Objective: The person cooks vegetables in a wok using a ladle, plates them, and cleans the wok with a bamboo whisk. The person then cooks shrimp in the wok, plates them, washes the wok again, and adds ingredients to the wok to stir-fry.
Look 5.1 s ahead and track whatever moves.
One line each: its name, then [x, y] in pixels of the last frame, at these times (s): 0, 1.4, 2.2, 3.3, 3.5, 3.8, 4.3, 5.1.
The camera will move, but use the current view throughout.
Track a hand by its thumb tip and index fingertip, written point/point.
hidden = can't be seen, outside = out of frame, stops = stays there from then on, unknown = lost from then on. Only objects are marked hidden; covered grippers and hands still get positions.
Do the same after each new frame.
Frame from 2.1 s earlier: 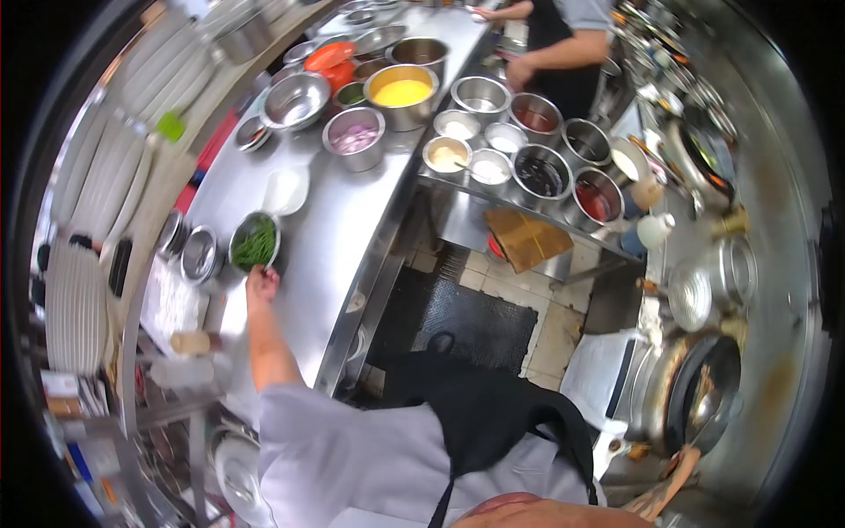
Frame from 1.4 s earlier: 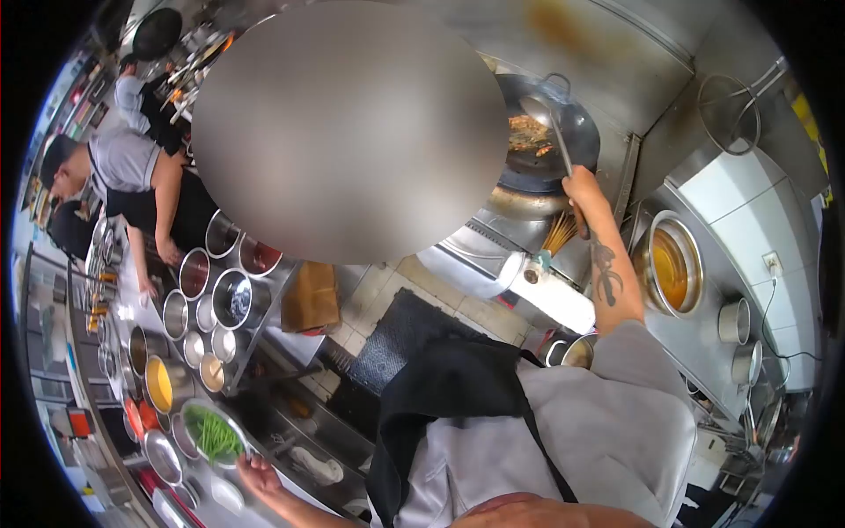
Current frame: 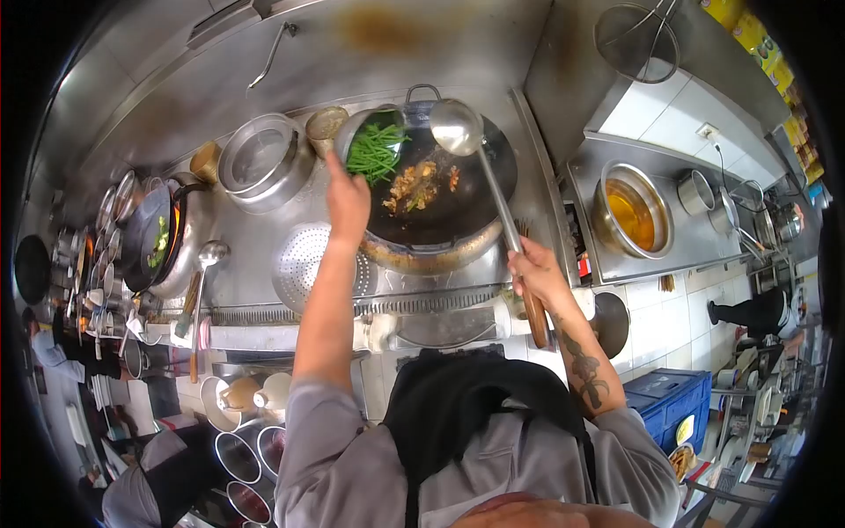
long steel ladle with wooden handle: [495, 198] [469, 233] [442, 238] [460, 261] [475, 262] [502, 247] [485, 254] [494, 213]
small steel bowl: [370, 143] outside outside stops
green vegetable stalks: [375, 150] [430, 180] stops
squeeze bottle with dark sauce: [275, 392] [275, 392] [275, 392] [296, 277] [326, 254] [360, 239] [332, 270] [277, 406]
left hand: [353, 180]/[328, 153] outside [326, 432]/[295, 443] [294, 296]/[273, 266] [321, 264]/[313, 233] [353, 249]/[342, 221] [356, 278]/[315, 264] [297, 399]/[279, 413]
right hand: [511, 256]/[505, 250] [517, 277]/[496, 264] [495, 299]/[475, 279] [510, 324]/[492, 301] [521, 318]/[505, 300] [545, 300]/[528, 288] [553, 283]/[521, 283] [550, 232]/[517, 233]

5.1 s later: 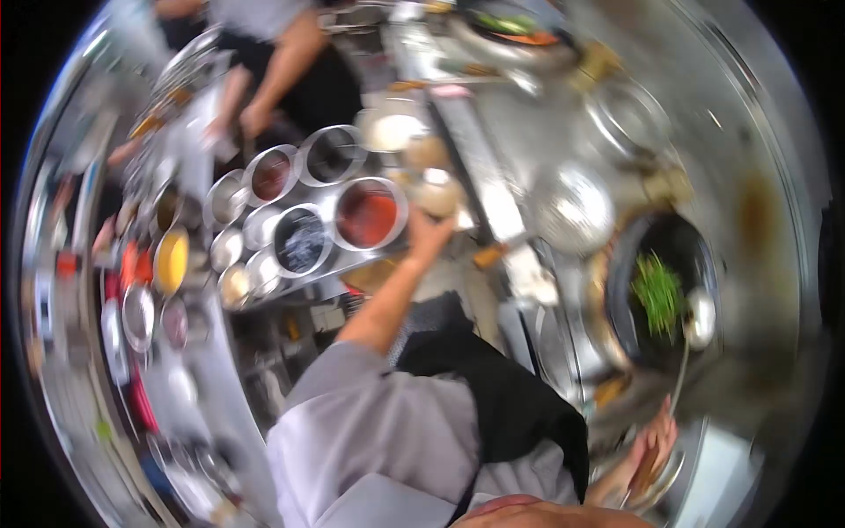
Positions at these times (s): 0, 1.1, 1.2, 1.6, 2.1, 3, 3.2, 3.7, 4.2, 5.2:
black wok: [664, 290] [662, 292] [661, 290] [662, 291] [659, 288] [656, 304] [642, 301] [659, 286] [659, 288] [629, 306]
long steel ladle with wooden handle: [681, 376] [684, 383] [673, 377] [659, 359] [664, 369] [680, 385] [656, 399] [684, 384] [676, 375] [667, 386]
green vegetable stalks: [656, 293] [656, 293] [649, 291] [658, 276] [637, 281] [685, 277] [650, 291] [651, 278] [645, 286] [661, 298]
white cloth: [533, 280] [606, 311] [618, 318] [618, 306] [618, 304] [612, 345] [613, 337] [623, 310] [620, 312] [568, 352]
left hand: [450, 220]/[423, 200] [630, 299]/[627, 315] [638, 300]/[635, 319] [639, 311]/[633, 313] [633, 311]/[630, 313] [622, 372]/[625, 370] [638, 345]/[635, 350] [636, 321]/[635, 322] [629, 327]/[628, 328] [604, 364]/[604, 365]
right hand: [674, 423]/[669, 399] [643, 442]/[664, 431] [642, 436]/[657, 424] [636, 416]/[651, 403] [645, 416]/[650, 408] [654, 445]/[663, 432] [641, 457]/[651, 440] [664, 434]/[669, 428] [658, 426]/[661, 420] [647, 434]/[653, 426]

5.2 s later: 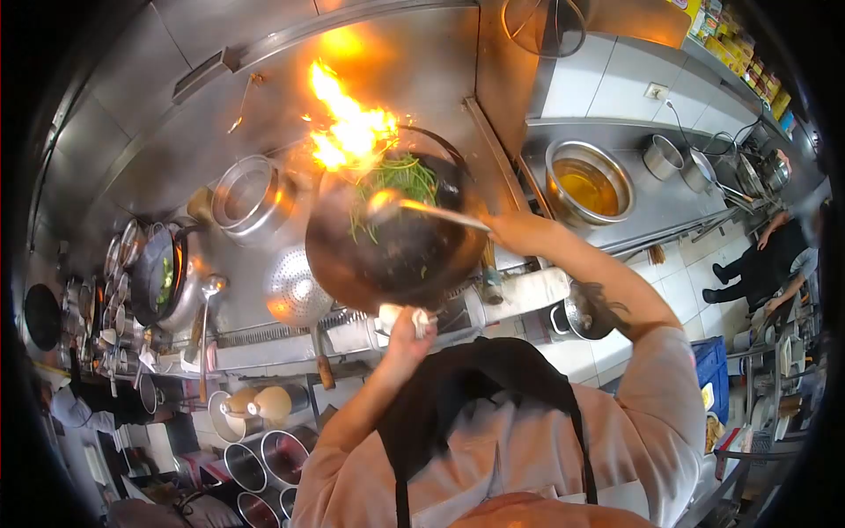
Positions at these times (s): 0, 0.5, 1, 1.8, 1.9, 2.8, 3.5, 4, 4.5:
black wok: [393, 231] [389, 206] [391, 223] [381, 190] [380, 188] [373, 210] [382, 219] [383, 211] [381, 210]
long steel ladle with wooden handle: [440, 214] [432, 210] [429, 194] [468, 199] [464, 172] [417, 227] [440, 240] [430, 230] [438, 215]
green vegetable stalks: [396, 187] [401, 208] [385, 175] [384, 205] [377, 197] [389, 198] [382, 206] [386, 200] [366, 183]
white cloth: [405, 318] [383, 261] [397, 304] [380, 250] [378, 249] [378, 263] [387, 279] [379, 261] [380, 275]
left hand: [411, 289]/[415, 287] [394, 263]/[399, 260] [399, 286]/[407, 286] [382, 240]/[382, 241] [386, 238]/[386, 239] [392, 252]/[394, 253] [389, 258]/[393, 261] [383, 266]/[390, 268] [389, 266]/[390, 267]
right hand: [494, 232]/[489, 222] [492, 235]/[487, 222] [488, 218]/[483, 204] [521, 217]/[518, 206] [512, 198]/[515, 190] [487, 248]/[481, 236] [509, 252]/[495, 237] [499, 260]/[487, 241] [505, 237]/[501, 227]

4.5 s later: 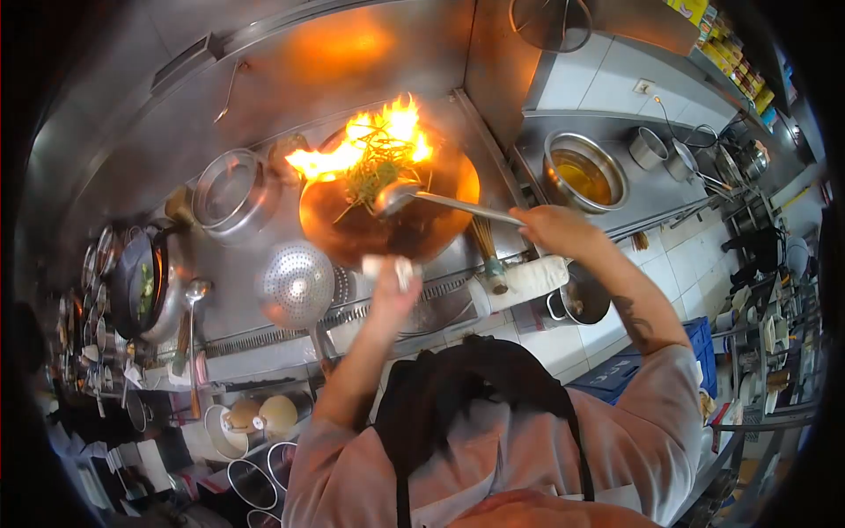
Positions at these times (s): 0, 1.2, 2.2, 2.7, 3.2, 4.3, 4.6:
black wok: [389, 201] [382, 202] [395, 216] [380, 214] [389, 208] [658, 449] [653, 493]
long steel ladle with wooden handle: [457, 205] [434, 235] [434, 212] [446, 231] [460, 226] [623, 508] outside
green vegetable stalks: [378, 172] [383, 190] [386, 160] [379, 207] [376, 210] [662, 445] [659, 507]
white cloth: [391, 269] [390, 274] [400, 298] [379, 264] [377, 284] [598, 447] [615, 467]
left hand: [400, 259]/[401, 260] [400, 257]/[404, 259] [415, 284]/[416, 280] [383, 246]/[385, 249] [385, 270]/[385, 272] [601, 452]/[600, 456] [616, 473]/[613, 476]
right hand: [526, 227]/[521, 216] [510, 257]/[496, 240] [497, 243]/[491, 223] [514, 254]/[504, 236] [517, 281]/[513, 255] outside/[603, 523] outside

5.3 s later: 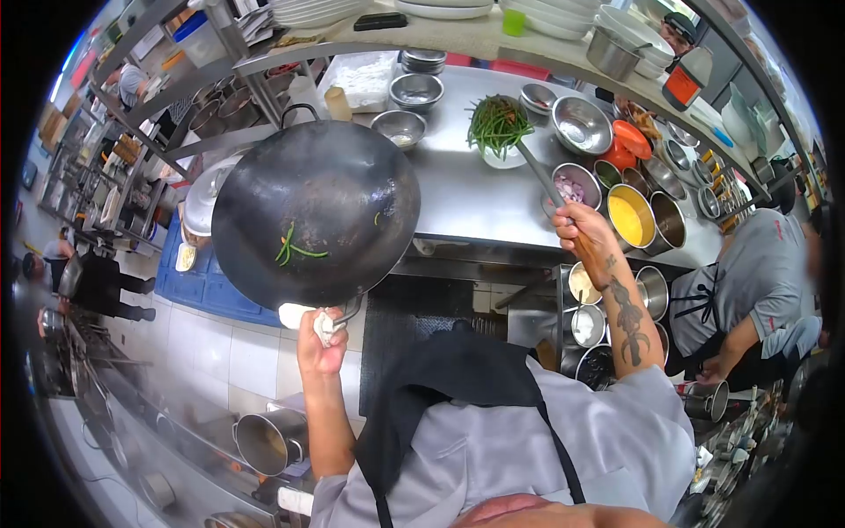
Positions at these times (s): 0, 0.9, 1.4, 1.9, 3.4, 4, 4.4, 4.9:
black wok: [317, 215] [407, 141] [400, 128] [407, 120] [433, 96] [438, 90] [435, 87] [421, 84]
long steel ladle with wooden handle: [535, 168] [544, 174] [544, 171] [543, 176] [512, 139] [522, 137] [527, 134] [564, 149]
green vegetable stalks: [498, 124] [506, 144] stops
white cloth: [310, 319] [369, 247] [361, 227] [366, 216] [409, 174] [418, 162] [418, 157] [399, 154]
left hand: [317, 306]/[321, 305] [379, 239]/[383, 241] [372, 219]/[374, 222] [376, 208]/[379, 211] [423, 168]/[423, 170] [430, 156]/[429, 157] [431, 149]/[430, 150] [412, 147]/[411, 148]
right hand: [563, 207]/[556, 203] [563, 224]/[563, 204] [564, 232]/[567, 207] [562, 240]/[565, 216] [573, 189]/[563, 160] [580, 193]/[574, 164] [581, 191]/[574, 162] [618, 213]/[611, 185]

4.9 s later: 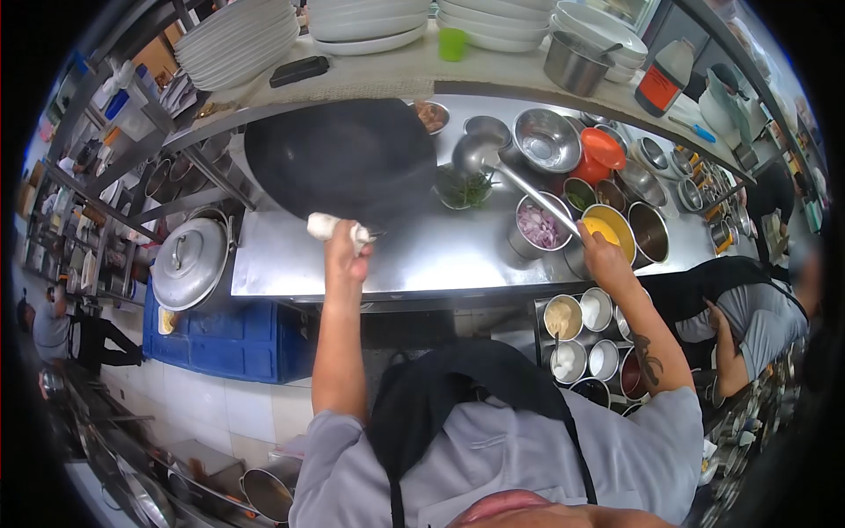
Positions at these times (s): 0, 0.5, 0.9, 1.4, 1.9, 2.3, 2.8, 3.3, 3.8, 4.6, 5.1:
black wok: [341, 158] [318, 245] [227, 413] outside outside outside outside stops
long steel ladle with wooden handle: [526, 187] [415, 232] [289, 335] [264, 483] outside outside outside outside outside outside outside
white cloth: [338, 230] [317, 364] [300, 492] outside outside outside outside outside outside outside outside
left hand: [351, 220]/[350, 219] [322, 352]/[329, 350] [298, 483]/[302, 482] outside outside outside outside outside outside outside outside
right hand: [591, 254]/[582, 224] [505, 254]/[486, 234] [377, 341]/[361, 331] [322, 445]/[317, 447] [314, 519]/[312, 519] outside outside outside outside outside outside

